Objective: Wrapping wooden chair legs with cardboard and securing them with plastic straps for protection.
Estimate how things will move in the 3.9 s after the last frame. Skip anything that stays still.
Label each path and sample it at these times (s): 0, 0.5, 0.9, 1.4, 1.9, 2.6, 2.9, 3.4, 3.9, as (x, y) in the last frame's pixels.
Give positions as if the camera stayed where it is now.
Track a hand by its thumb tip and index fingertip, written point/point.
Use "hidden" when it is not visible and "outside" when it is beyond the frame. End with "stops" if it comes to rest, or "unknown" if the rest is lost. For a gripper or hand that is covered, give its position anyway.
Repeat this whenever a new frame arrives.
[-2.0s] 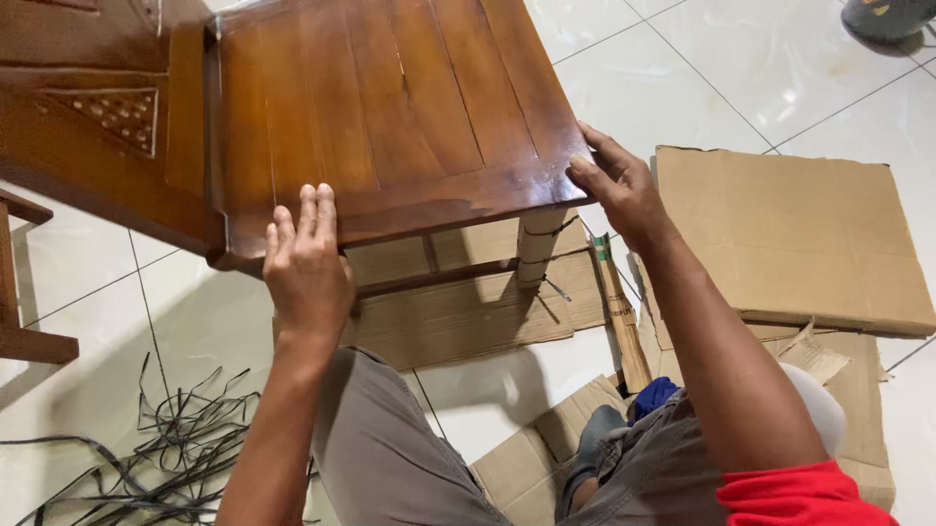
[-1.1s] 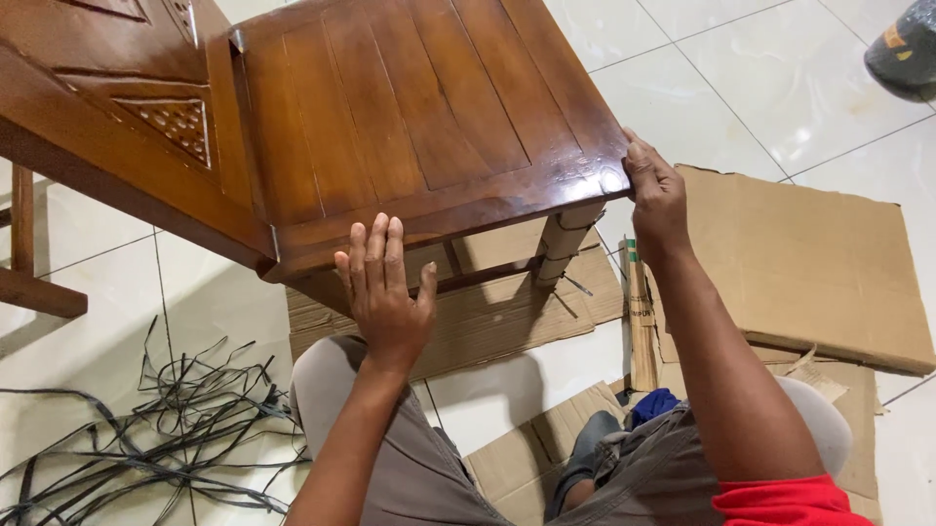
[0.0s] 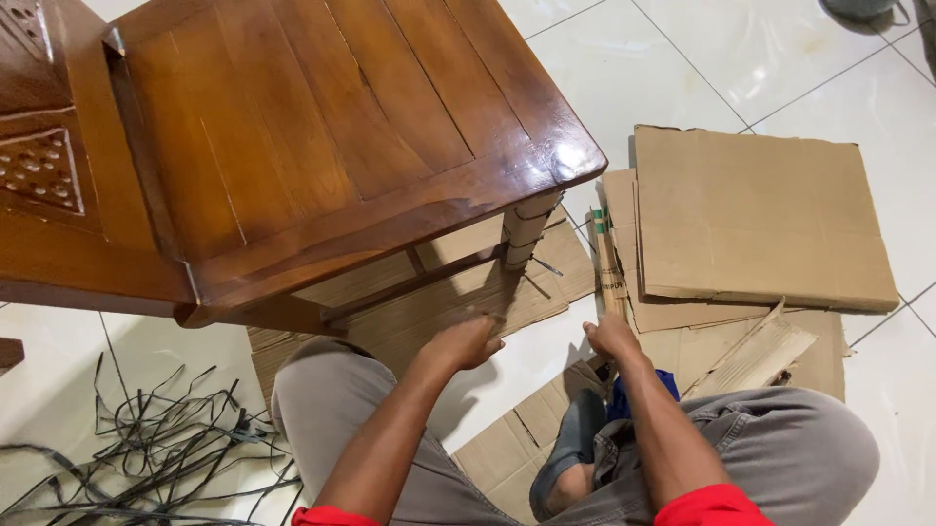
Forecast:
folded cardboard strip with green print: (610, 286) (611, 288) (581, 281) (518, 302) (515, 304) (512, 321) (505, 312) (499, 315) (488, 339)
left hand: (502, 343)/(499, 329) (500, 349)/(498, 333) (498, 349)/(499, 333) (495, 346)/(496, 327) (490, 364)/(489, 349) (481, 351)/(478, 328) (479, 372)/(474, 351) (475, 369)/(471, 364) (448, 349)/(450, 324)
right hand: (586, 325)/(598, 323) (585, 336)/(594, 336) (556, 329)/(570, 331) (527, 325)/(523, 321) (534, 347)/(529, 339) (520, 307)/(517, 297) (523, 344)/(519, 337) (523, 346)/(521, 339) (511, 330)/(515, 303)

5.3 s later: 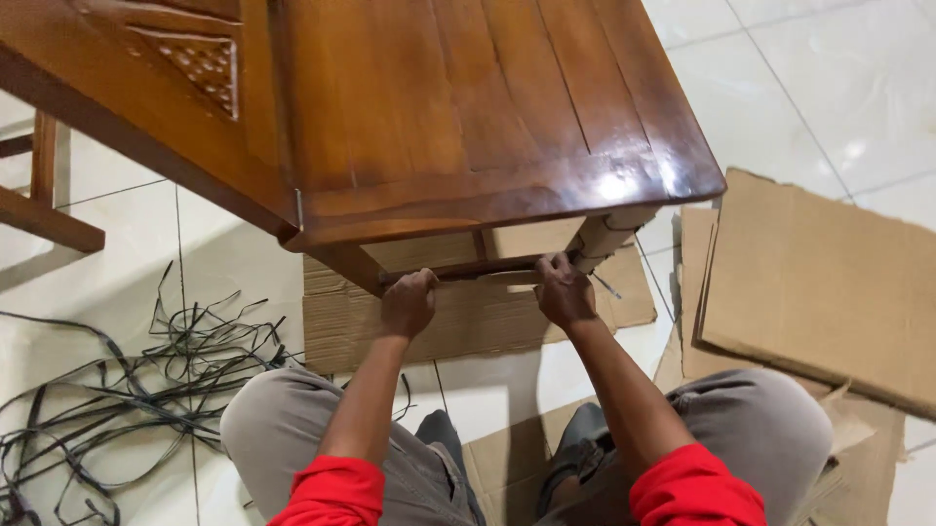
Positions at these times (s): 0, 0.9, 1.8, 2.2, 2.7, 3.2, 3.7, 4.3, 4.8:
folded cardboard strip with green print: (490, 279) (483, 259) (489, 258) (486, 262) (479, 275) stops
left hand: (429, 290)/(433, 287) (440, 266)/(440, 251) (456, 278)/(449, 267) (453, 285)/(447, 247) (454, 334)/(440, 305) (417, 391)/(407, 370) (408, 419)/(395, 396) (400, 417)/(394, 411) (351, 397)/(342, 386)
right hand: (543, 286)/(543, 273) (535, 266)/(533, 240) (534, 267)/(534, 244) (529, 271)/(535, 234) (491, 309)/(479, 287) (428, 369)/(412, 344) (408, 410)/(398, 393) (415, 399)/(405, 378) (390, 392)/(377, 358)

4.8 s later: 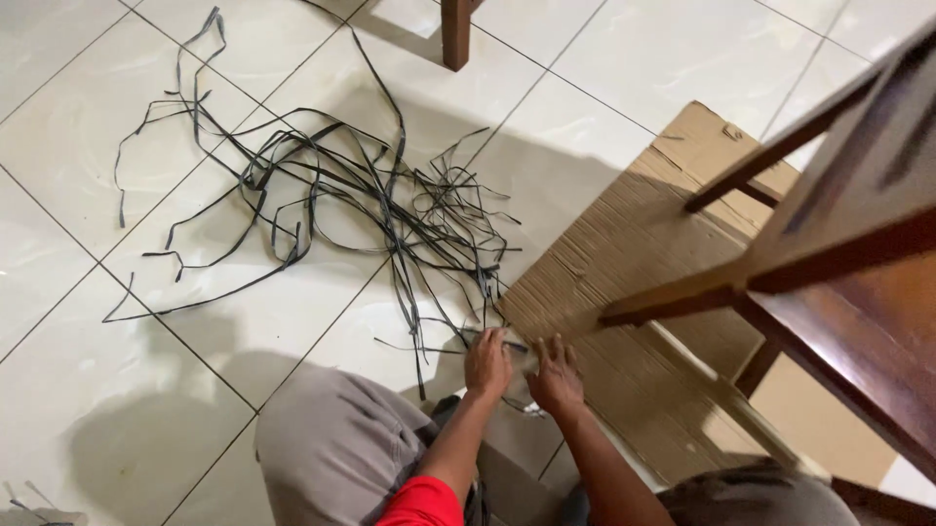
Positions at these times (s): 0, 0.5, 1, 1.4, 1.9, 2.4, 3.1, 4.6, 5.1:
tangled bunch of black plastic straps: (388, 205) (388, 205) (400, 230) (398, 237) (391, 235) (398, 238) (399, 240) (371, 211) (371, 211)
left hand: (504, 349)/(505, 334) (463, 234)/(471, 201) (468, 250)/(486, 203) (470, 283)/(490, 255) (460, 273)/(463, 262) (522, 345)/(519, 347) (552, 389)/(545, 386) (627, 363)/(616, 354) (624, 348)/(614, 343)
right hand: (528, 375)/(541, 339) (515, 386)/(546, 346) (512, 394)/(547, 354) (515, 393)/(551, 353) (531, 395)/(544, 371) (576, 419)/(589, 402) (599, 442)/(606, 428) (577, 449)/(574, 434) (566, 453)/(561, 447)

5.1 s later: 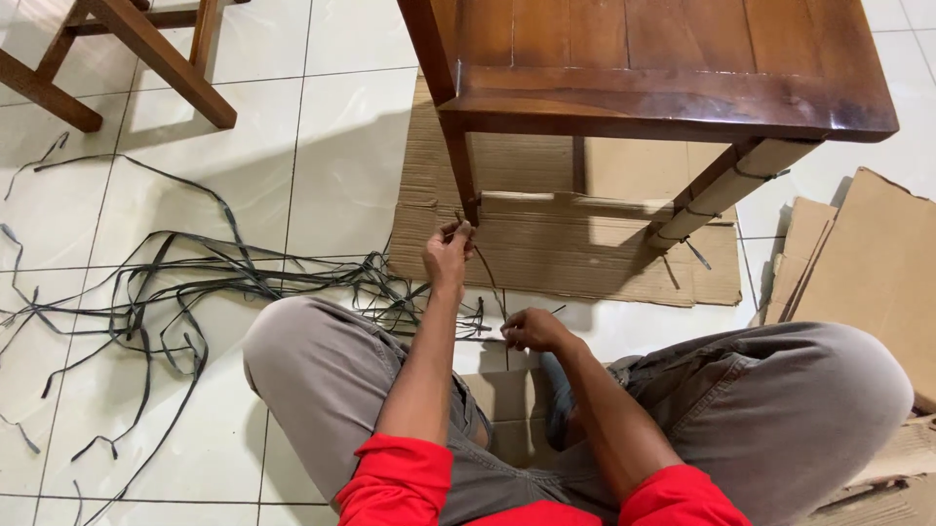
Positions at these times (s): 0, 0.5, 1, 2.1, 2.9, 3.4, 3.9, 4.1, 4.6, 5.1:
folded cardboard strip with green print: (567, 203) (567, 203) (567, 203) (567, 203) (567, 203) (567, 203) (567, 186) (560, 189) (537, 210) (540, 210)
short black plastic strap: (493, 285) (527, 262) (609, 266) (604, 274) (606, 262) (629, 258) (626, 240) (618, 231) (601, 234) (604, 227)
left hand: (466, 225)/(462, 228) (523, 230)/(518, 231) (617, 287)/(615, 281) (621, 263)/(609, 264) (605, 251)/(601, 249) (623, 202)/(628, 193) (622, 207)/(626, 201) (615, 210)/(615, 207) (590, 226)/(596, 217) (587, 220)/(598, 212)
right hand: (506, 337)/(502, 337) (540, 262)/(525, 278) (606, 269)/(605, 268) (620, 272)/(627, 264) (611, 276)/(607, 279) (620, 290)/(616, 303) (628, 234)/(621, 244) (626, 215)/(626, 216) (627, 201)/(620, 211) (619, 208)/(608, 225)

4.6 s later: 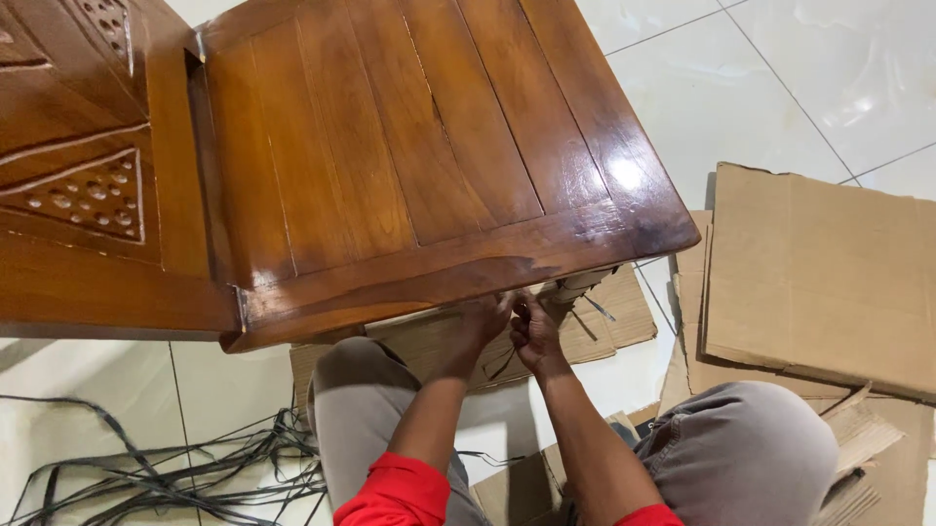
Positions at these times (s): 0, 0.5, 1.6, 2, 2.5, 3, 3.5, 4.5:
short black plastic strap: (513, 314) (515, 304) hidden hidden (529, 296) (522, 311) (525, 300) (527, 301)
left hand: (503, 300)/(506, 287) (500, 291)/(507, 278) (518, 293)/(518, 289) (515, 294)/(519, 285) (516, 288)/(511, 293) (517, 309)/(514, 297) (520, 284)/(506, 289) (523, 288)/(517, 290)
right hand: (522, 286)/(520, 297) (517, 296)/(514, 313) (519, 259)/(514, 259) (516, 264)/(514, 262) (541, 297)/(538, 301) (528, 309)/(539, 298) (525, 315)/(524, 316) (517, 305)/(529, 327)

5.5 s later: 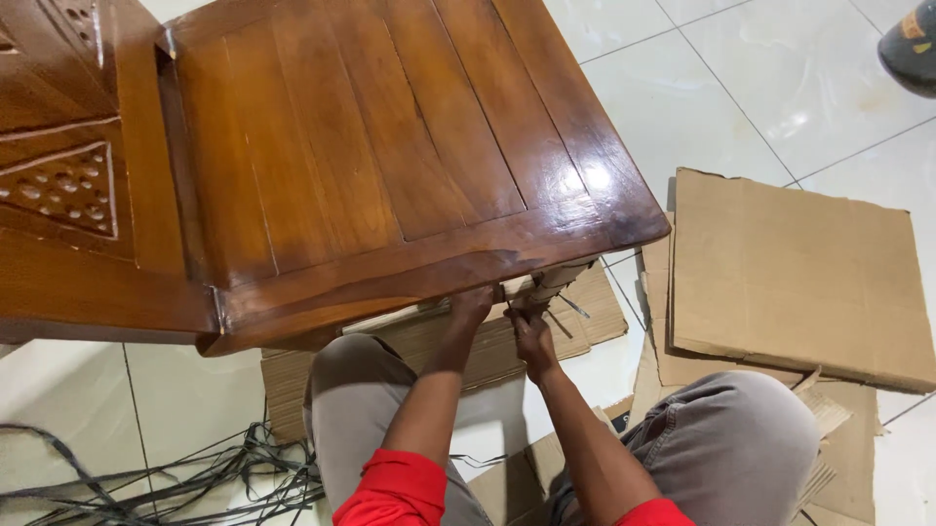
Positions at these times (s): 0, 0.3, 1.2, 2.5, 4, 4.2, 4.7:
left hand: (489, 279)/(494, 275) (490, 279)/(495, 278) (516, 295)/(509, 294) (514, 298)/(512, 293) (520, 300)/(512, 293) (517, 295)/(510, 290) (484, 290)/(494, 277)
right hand: (509, 313)/(502, 315) (512, 315)/(508, 317) (505, 307)/(510, 306) (520, 295)/(534, 301) (519, 300)/(513, 296) (519, 297)/(513, 293) (510, 299)/(509, 298)

